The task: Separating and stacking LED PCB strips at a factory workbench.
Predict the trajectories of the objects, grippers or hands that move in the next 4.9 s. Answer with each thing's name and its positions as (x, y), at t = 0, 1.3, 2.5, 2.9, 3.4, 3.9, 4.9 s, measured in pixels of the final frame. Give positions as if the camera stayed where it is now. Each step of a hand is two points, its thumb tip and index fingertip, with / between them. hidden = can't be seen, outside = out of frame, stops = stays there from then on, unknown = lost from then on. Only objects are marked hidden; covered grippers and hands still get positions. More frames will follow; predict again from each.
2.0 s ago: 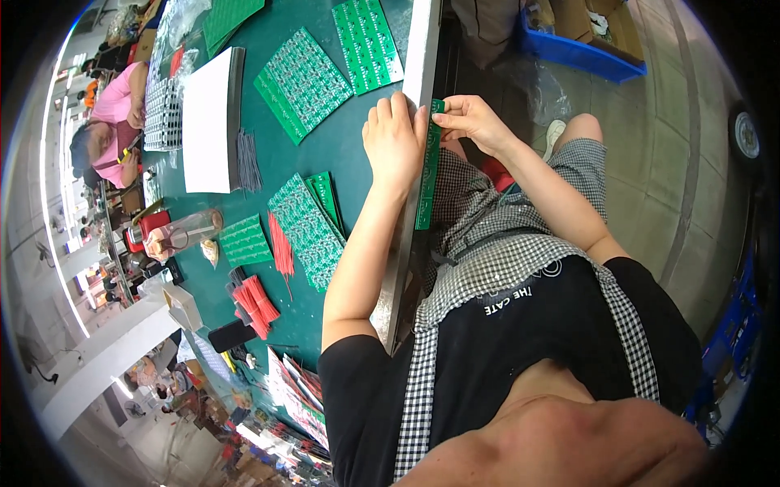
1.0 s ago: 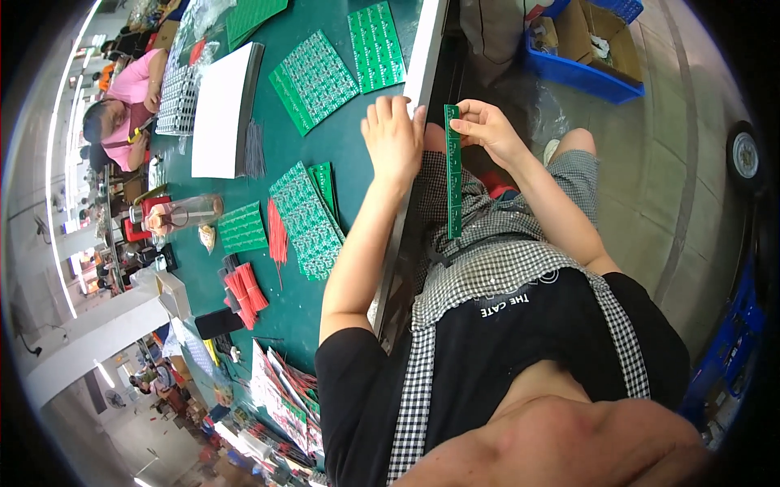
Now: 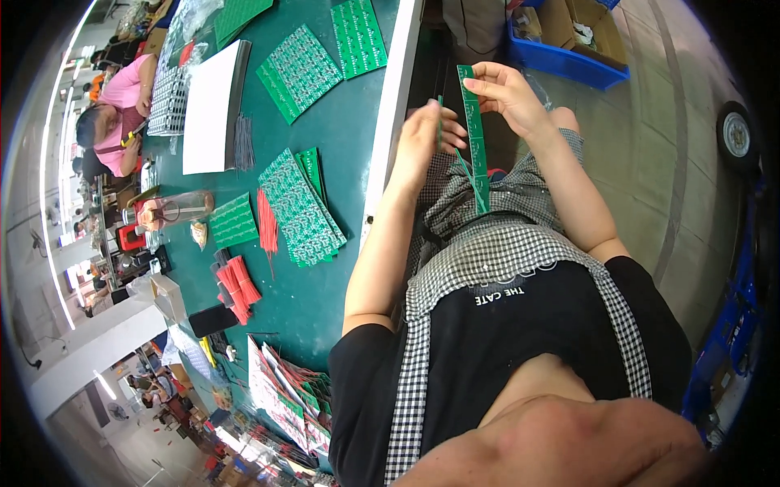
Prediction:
narrow green PCB strip: (475, 138) (390, 41) (358, 32) stops
green LED PCB panel: (302, 69) (302, 69) (475, 124) (506, 187) (437, 121) stops
left hand: (434, 107)/(451, 117) (383, 141)/(364, 121) (417, 127)/(431, 114) (483, 196)/(497, 185) (377, 154)/(356, 129) (390, 142)/(373, 116) (392, 114)/(397, 87)
right hand: (469, 79)/(467, 80) (378, 23)/(375, 3) (492, 59)/(455, 61) (505, 164)/(486, 164) (435, 104)/(429, 98) (434, 102)/(429, 97) (434, 111)/(429, 101)

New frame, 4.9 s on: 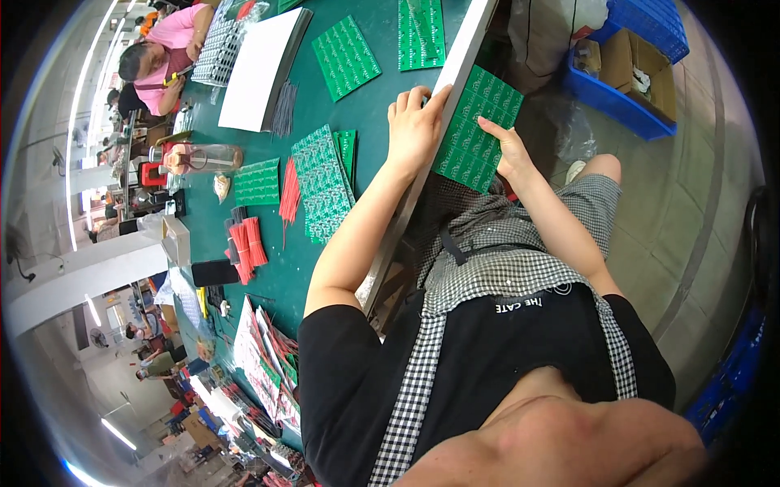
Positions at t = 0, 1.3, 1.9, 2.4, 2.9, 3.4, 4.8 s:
green LED PCB panel: (477, 129) (476, 122) (484, 132) (486, 136) (484, 130) (485, 134) (508, 119)
left hand: (437, 113)/(448, 88) (469, 125)/(447, 80) (472, 120)/(450, 81) (467, 116)/(457, 81) (463, 112)/(452, 81) (466, 116)/(453, 83) (498, 122)/(475, 75)
right hand: (478, 120)/(475, 108) (486, 50)/(482, 74) (486, 52)/(490, 74) (476, 68)/(489, 84) (471, 59)/(482, 73) (473, 63)/(486, 78) (506, 104)/(492, 108)

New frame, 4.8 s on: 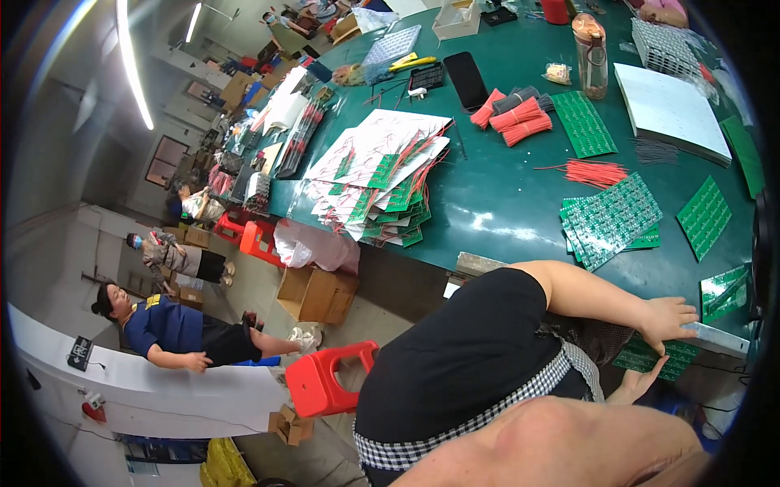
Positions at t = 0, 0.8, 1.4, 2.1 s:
green LED PCB panel: (653, 356) (651, 332) (655, 334) (645, 378)
left hand: (660, 356)/(693, 334) (660, 333)/(694, 307) (667, 331)/(694, 317) (619, 397)/(656, 370)
right hand: (666, 355)/(662, 340) (658, 333)/(659, 326) (659, 338)/(663, 325) (621, 390)/(653, 385)

